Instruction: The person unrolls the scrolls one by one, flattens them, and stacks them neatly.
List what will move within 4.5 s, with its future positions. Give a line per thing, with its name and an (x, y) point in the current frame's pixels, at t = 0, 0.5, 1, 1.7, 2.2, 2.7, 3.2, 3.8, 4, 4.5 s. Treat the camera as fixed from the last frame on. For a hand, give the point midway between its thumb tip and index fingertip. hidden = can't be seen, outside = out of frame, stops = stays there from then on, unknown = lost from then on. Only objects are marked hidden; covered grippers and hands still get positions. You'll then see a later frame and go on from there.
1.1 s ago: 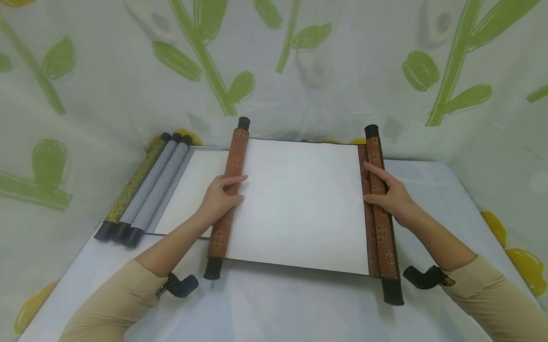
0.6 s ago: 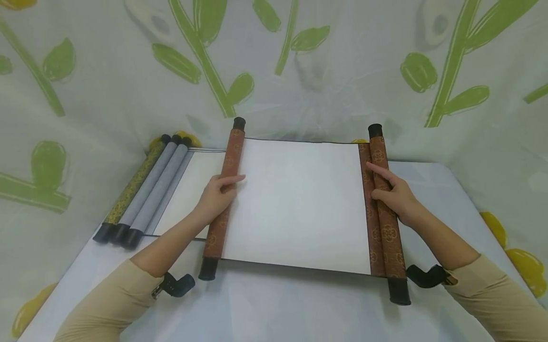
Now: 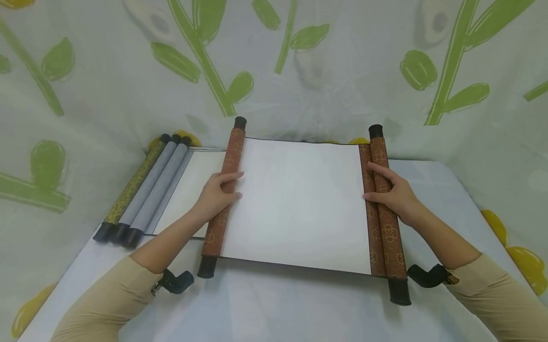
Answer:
left hand: (239, 185) (232, 181) (236, 184) (231, 183) (226, 181) (225, 181) (226, 181) (222, 180) (223, 182) (218, 179)

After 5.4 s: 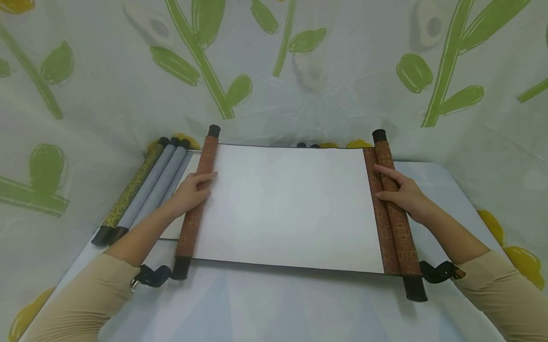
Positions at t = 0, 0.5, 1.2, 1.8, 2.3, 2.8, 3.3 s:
reddish-brown patterned scroll: (293, 206) (291, 209) (293, 209) (291, 211) (287, 210) (272, 195) (261, 189)
left hand: (208, 182) (210, 185) (210, 187) (199, 184) (195, 183) (178, 165) (175, 159)

